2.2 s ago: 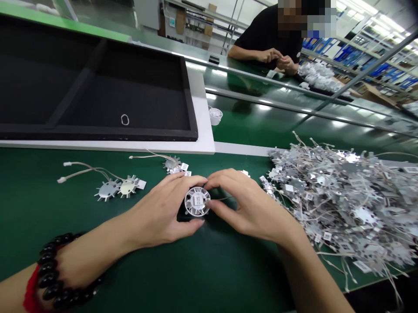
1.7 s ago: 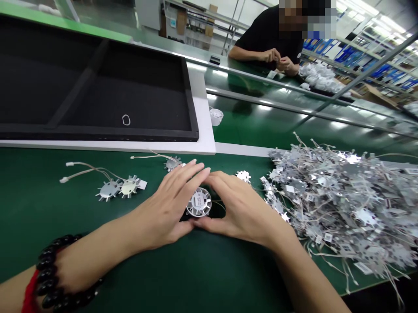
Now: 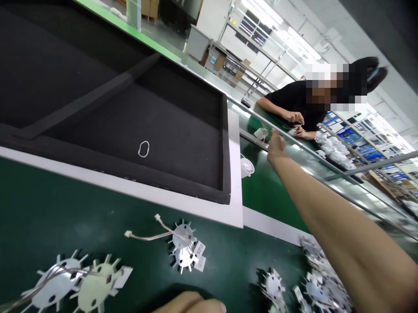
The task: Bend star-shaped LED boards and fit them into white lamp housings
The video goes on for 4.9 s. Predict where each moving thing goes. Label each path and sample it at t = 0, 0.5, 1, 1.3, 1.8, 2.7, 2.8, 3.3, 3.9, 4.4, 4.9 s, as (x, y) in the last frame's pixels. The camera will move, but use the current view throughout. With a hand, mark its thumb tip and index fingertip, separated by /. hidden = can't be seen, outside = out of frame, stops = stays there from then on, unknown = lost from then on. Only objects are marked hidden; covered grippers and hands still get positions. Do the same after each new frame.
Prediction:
white lamp housing: (246, 166) (253, 187) outside outside outside outside outside outside outside outside outside
star-shaped LED board: (272, 283) (272, 283) (272, 283) (272, 283) (272, 283) (272, 298) (269, 286) (275, 302) outside outside outside
right hand: (260, 127)/(258, 130) (250, 194)/(248, 180) unknown

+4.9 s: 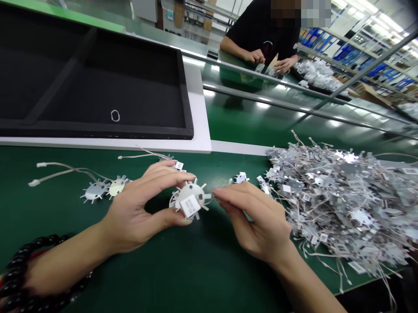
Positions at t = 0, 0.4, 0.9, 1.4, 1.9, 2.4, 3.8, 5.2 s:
star-shaped LED board: (191, 199) (192, 205) (185, 206) stops
left hand: (189, 215)/(199, 182) (190, 221)/(194, 194) (182, 211)/(188, 196) (179, 212)/(186, 194) (185, 221)/(192, 190) (176, 199)/(190, 199) (182, 205)/(192, 207) (170, 178)/(176, 179)
right hand: (226, 200)/(210, 197) (217, 202)/(211, 202) (218, 204)/(196, 206) (216, 204)/(193, 204) (216, 205)/(194, 205) (215, 205)/(193, 203) (207, 206)/(200, 207) (185, 218)/(176, 210)

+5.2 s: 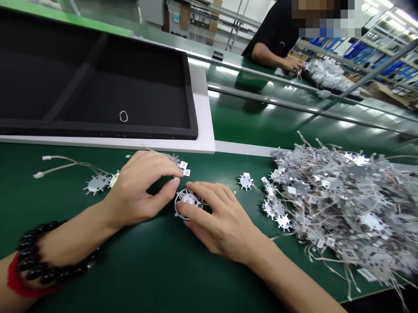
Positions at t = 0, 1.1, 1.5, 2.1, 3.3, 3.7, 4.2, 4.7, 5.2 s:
white lamp housing: (187, 204) (213, 169) stops
star-shaped LED board: (189, 202) (214, 166) stops
star-shaped LED board: (173, 160) (184, 194) (189, 210) (180, 214) (196, 194) (196, 190) (201, 185) stops
left hand: (175, 176)/(181, 177) (176, 212)/(193, 215) (177, 199)/(195, 204) (183, 193)/(198, 197) (189, 205)/(186, 196) (184, 189)/(185, 196) (186, 186)/(187, 201) (198, 207)/(201, 204) (196, 194)/(203, 199)
right hand: (189, 215)/(180, 207) (185, 220)/(189, 194) (197, 208)/(194, 206) (187, 216)/(184, 215) (200, 207)/(201, 202) (204, 203)/(203, 202) (208, 198)/(207, 197) (209, 197)/(206, 197) (211, 194)/(209, 193)

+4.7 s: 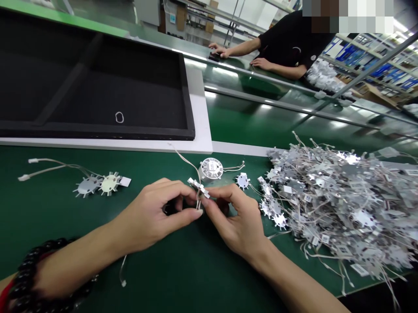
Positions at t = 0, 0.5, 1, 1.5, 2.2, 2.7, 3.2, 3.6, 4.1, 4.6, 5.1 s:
star-shaped LED board: (199, 188) (200, 186) (195, 193) (202, 183) (203, 199) (204, 204) (199, 207) (197, 213) (194, 213) (191, 216) (194, 212)
left hand: (196, 208)/(198, 205) (193, 195)/(200, 200) (197, 199)/(194, 207) (197, 200)/(193, 176) (199, 214)/(205, 197) (201, 218)/(202, 202) (198, 218)/(199, 203) (194, 218)/(207, 199) (192, 211)/(207, 196) (186, 216)/(207, 204) (193, 211)/(204, 199)
right hand: (206, 198)/(203, 199) (208, 195)/(206, 194) (206, 201)/(196, 200) (208, 195)/(206, 195) (206, 191)/(205, 198) (208, 191)/(208, 202) (221, 185)/(215, 201) (217, 200)/(208, 209) (206, 213)/(204, 216) (217, 211)/(206, 218) (214, 200)/(211, 202)

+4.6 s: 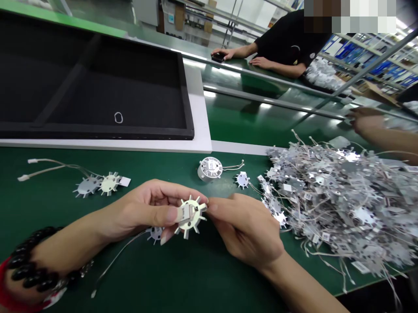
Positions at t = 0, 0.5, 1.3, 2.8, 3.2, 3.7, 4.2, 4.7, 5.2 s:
star-shaped LED board: (190, 215) (194, 210) (182, 200) (178, 206) (170, 197) (200, 227) (201, 218) (220, 199) (265, 149)
left hand: (185, 214)/(206, 202) (192, 210)/(203, 197) (177, 196)/(197, 187) (175, 202)/(196, 192) (164, 190)/(187, 181) (201, 225)/(208, 195) (199, 221)/(201, 211) (198, 205)/(202, 196) (196, 202)/(204, 200)
right hand: (216, 210)/(206, 216) (213, 198)/(210, 200) (218, 196)/(214, 204) (215, 203)/(213, 220) (231, 189)/(230, 203) (218, 222)/(208, 233) (193, 240)/(208, 228) (218, 204)/(223, 206) (270, 142)/(265, 147)

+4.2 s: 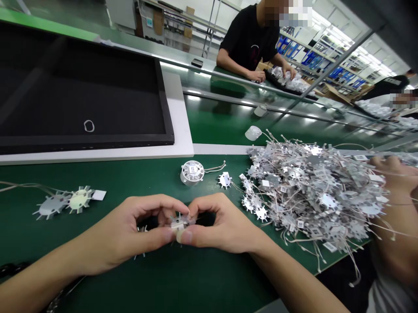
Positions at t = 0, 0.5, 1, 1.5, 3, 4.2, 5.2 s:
star-shaped LED board: (180, 225) (197, 204) (241, 150) (249, 132) (210, 129) (218, 195) (179, 223)
white lamp housing: (253, 133) (253, 133) (253, 133) (253, 133) (192, 125) (150, 212) (148, 197)
left hand: (179, 228)/(182, 217) (177, 212)/(182, 202) (174, 210)/(182, 206) (176, 211)/(183, 209) (178, 216)/(185, 214) (178, 224)/(187, 197) (158, 210)/(172, 181)
right hand: (170, 249)/(188, 234) (194, 208)/(202, 210) (244, 143)/(241, 148) (251, 126)/(249, 130) (212, 124)/(211, 127) (213, 187)/(222, 196) (171, 240)/(190, 231)

